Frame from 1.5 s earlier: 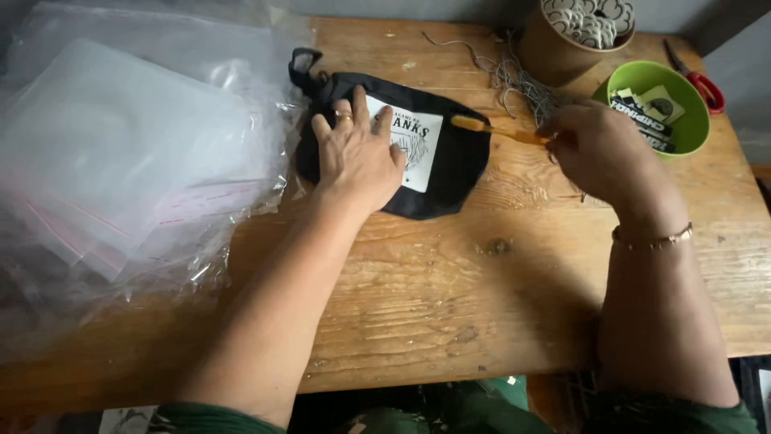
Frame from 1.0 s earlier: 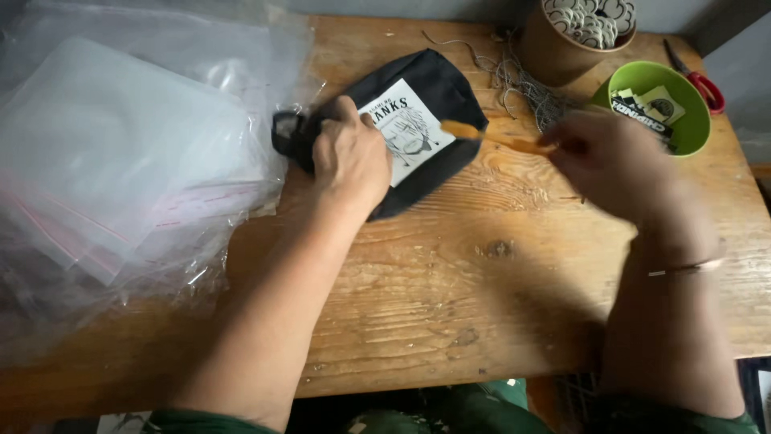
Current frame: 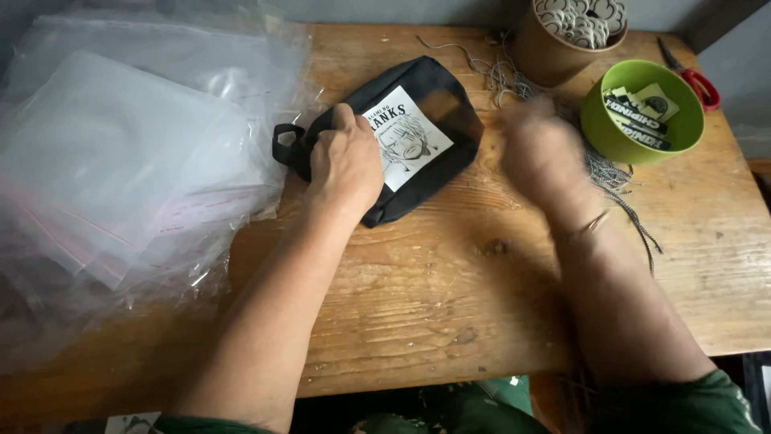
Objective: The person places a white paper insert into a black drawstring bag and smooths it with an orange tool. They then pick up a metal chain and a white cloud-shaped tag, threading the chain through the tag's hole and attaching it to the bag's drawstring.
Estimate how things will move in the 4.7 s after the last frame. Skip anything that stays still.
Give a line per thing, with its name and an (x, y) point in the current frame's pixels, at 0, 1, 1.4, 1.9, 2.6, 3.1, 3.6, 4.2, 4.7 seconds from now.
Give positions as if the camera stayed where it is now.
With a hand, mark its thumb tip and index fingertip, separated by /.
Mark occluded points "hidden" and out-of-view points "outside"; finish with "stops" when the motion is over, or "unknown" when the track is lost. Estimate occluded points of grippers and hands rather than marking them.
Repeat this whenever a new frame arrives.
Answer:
black pouch with white Shanks print: (390, 140) (389, 143) (391, 143) (392, 142) (395, 145) (394, 151) (387, 179) (400, 190) (409, 195)
orange toothbrush: (476, 127) (453, 118) (465, 114) (449, 189) (435, 162) (425, 143) (523, 111) (530, 166) (530, 166)
left hand: (366, 152)/(352, 130) (367, 153)/(341, 94) (367, 156)/(348, 90) (379, 164)/(345, 98) (360, 150)/(345, 98) (373, 175)/(349, 99) (386, 150)/(369, 111) (423, 178)/(401, 128) (427, 182)/(419, 133)
right hand: (516, 140)/(514, 118) (484, 140)/(473, 129) (499, 140)/(487, 130) (483, 192)/(467, 188) (537, 116)/(529, 108) (457, 162)/(447, 158) (538, 139)/(543, 132) (585, 127)/(575, 127) (557, 140)/(553, 138)

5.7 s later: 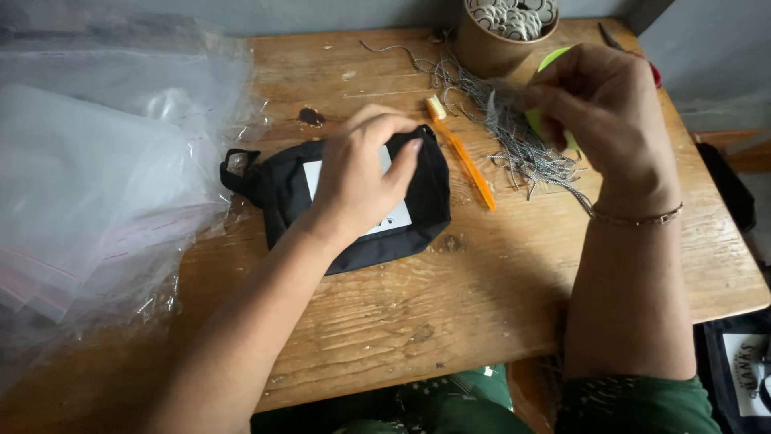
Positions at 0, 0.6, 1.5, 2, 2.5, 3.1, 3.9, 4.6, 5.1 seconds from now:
metal ball chain: (496, 106) (527, 104) (438, 114) (444, 111) (464, 108) (451, 97) (479, 100) (450, 106) (460, 77)
left hand: (415, 139)/(418, 127) (529, 121)/(512, 135) (442, 105)/(452, 120) (455, 117)/(448, 140) (472, 126)/(458, 151) (452, 112)/(457, 126) (467, 146)/(447, 170) (454, 97)/(446, 111) (431, 62)/(418, 92)
right hand: (520, 94)/(540, 99) (536, 90)/(539, 86) (461, 140)/(466, 132) (555, 120)/(561, 124) (466, 106)/(479, 120) (513, 118)/(537, 120) (487, 82)/(485, 85) (448, 114)/(464, 129) (484, 88)/(487, 97)

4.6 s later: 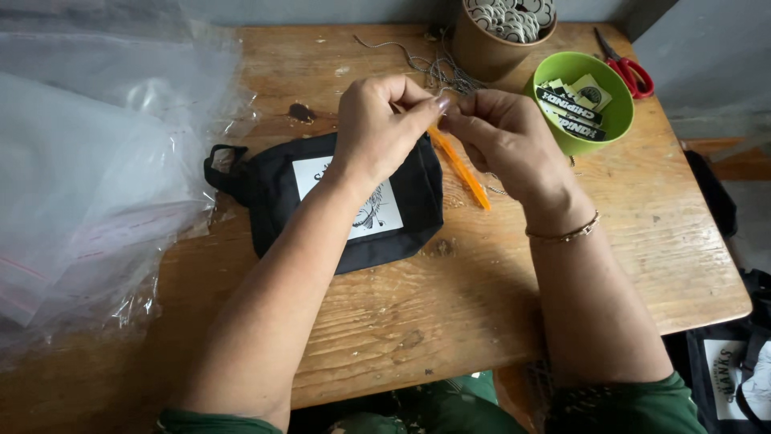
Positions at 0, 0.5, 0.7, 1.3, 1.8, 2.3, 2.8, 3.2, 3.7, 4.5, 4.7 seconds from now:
metal ball chain: (443, 108) (454, 78) (518, 63) (555, 43) (547, 3) hidden hidden hidden hidden hidden (391, 136)
white skull-and-crossbones shaped tag: hidden hidden hidden hidden hidden outside (421, 48) (397, 52) (342, 109) (378, 150) (378, 151)
left hand: (448, 100)/(439, 114) (424, 62)/(411, 92) (453, 27)/(446, 47) (488, 10)/outside outside outside (402, 57)/(399, 57) (309, 43)/(329, 86) (329, 104)/(330, 114) (368, 144)/(378, 115) (369, 144)/(374, 128)
right hand: (441, 116)/(456, 133) (478, 91)/(481, 100) (524, 74)/(522, 80) (567, 47)/(563, 43) (554, 3)/(550, 11) outside (446, 46)/(460, 56) (411, 78)/(421, 73) (349, 155)/(358, 109) (385, 140)/(406, 154) (387, 139)/(402, 147)

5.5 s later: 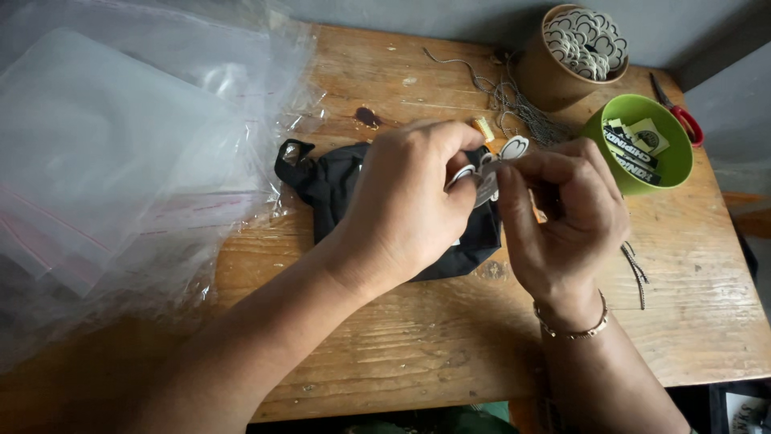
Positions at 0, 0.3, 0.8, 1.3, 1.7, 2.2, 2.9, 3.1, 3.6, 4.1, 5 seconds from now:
metal ball chain: (496, 163) (489, 162) (492, 161) (488, 165) (485, 161) (497, 156) (471, 167) (478, 171) (484, 160) (488, 171) (481, 160)
white skull-and-crossbones shaped tag: (485, 177) (482, 178) (489, 174) (483, 204) (481, 206) (485, 206) (460, 172) (459, 171) (480, 204) (491, 205) (472, 222)
left hand: (472, 176)/(485, 148) (472, 176)/(481, 162) (467, 177)/(492, 145) (487, 183)/(500, 129) (474, 167)/(485, 169) (486, 162)/(497, 172) (450, 134)/(445, 148) (450, 129)/(446, 143) (471, 136)/(465, 152) (469, 134)/(471, 148) (479, 144)/(467, 156)
right hand: (507, 166)/(516, 168) (498, 165)/(503, 171) (497, 164)/(502, 171) (489, 165)/(500, 169) (491, 164)/(499, 166) (499, 162)/(508, 159) (508, 188)/(482, 184) (509, 200)/(484, 181) (504, 166)/(502, 163) (520, 152)/(532, 126) (477, 173)/(481, 175)

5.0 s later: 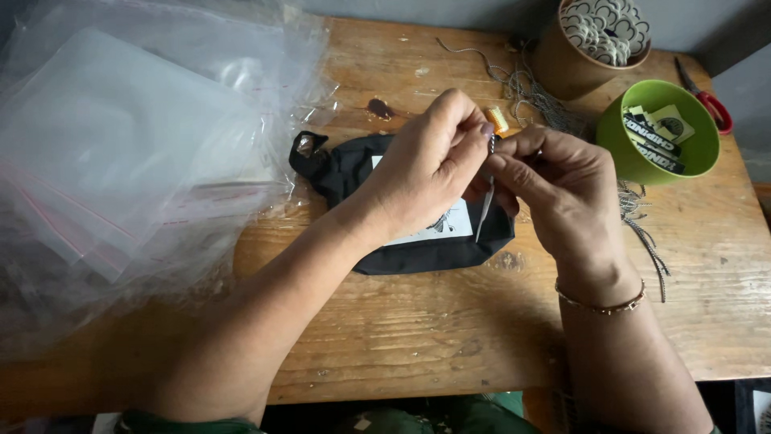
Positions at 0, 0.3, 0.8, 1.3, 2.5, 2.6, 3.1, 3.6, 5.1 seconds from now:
black pouch with white Shanks print: (419, 207) (419, 207) (412, 197) (456, 203) (476, 213) (475, 213) (480, 215) stops
metal ball chain: (493, 147) (572, 135) (497, 149) (436, 161) (437, 148) (436, 149) (439, 151) (437, 151) (399, 171)
white skull-and-crossbones shaped tag: (484, 210) (541, 143) (411, 198) (449, 201) (448, 199) (447, 199) (448, 202) (447, 202) (438, 160)
left hand: (491, 131)/(479, 143) (416, 111)/(395, 112) (364, 158)/(343, 142) (432, 147)/(439, 123) (383, 183)/(381, 180) (388, 179)/(385, 179) (395, 176)/(386, 171) (389, 186)/(389, 175) (401, 170)/(401, 159)
right hand: (489, 160)/(493, 163) (582, 132)/(582, 153) (431, 197)/(434, 195) (443, 165)/(447, 163) (442, 156)/(447, 153) (443, 157)/(446, 153) (443, 161)/(445, 163) (446, 159)/(446, 160) (406, 178)/(408, 178)

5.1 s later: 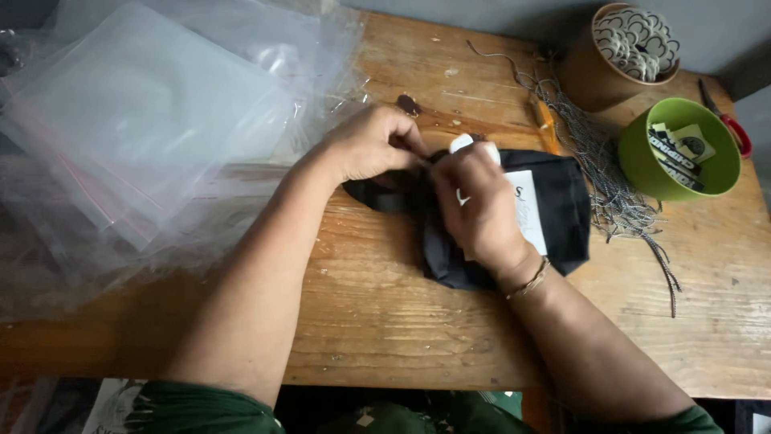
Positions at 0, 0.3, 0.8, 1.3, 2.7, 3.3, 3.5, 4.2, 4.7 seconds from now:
black pouch with white Shanks print: (504, 218) (506, 219) (505, 219) (500, 216) (522, 234) stops
metal ball chain: (428, 165) (410, 174) (407, 174) (566, 159) (461, 162) (464, 167) (463, 167) (465, 150) (471, 146)
white skull-and-crossbones shaped tag: (467, 157) (444, 143) (450, 145) (559, 178) (487, 214) (495, 210) (494, 212) (494, 196) (496, 195)
left hand: (426, 165)/(426, 155) (414, 167)/(416, 165) (418, 149)/(425, 141) (434, 151)/(432, 150) (454, 159)/(468, 157) (456, 165)/(463, 167) (455, 166)/(460, 169) (452, 147)/(455, 145) (465, 148)/(467, 152)
right hand: (433, 172)/(436, 173) (414, 178)/(416, 177) (410, 178)/(414, 176) (591, 164)/(592, 176) (465, 179)/(471, 174) (460, 176)/(468, 181) (466, 174)/(469, 177) (476, 170)/(477, 160) (479, 154)/(480, 145)

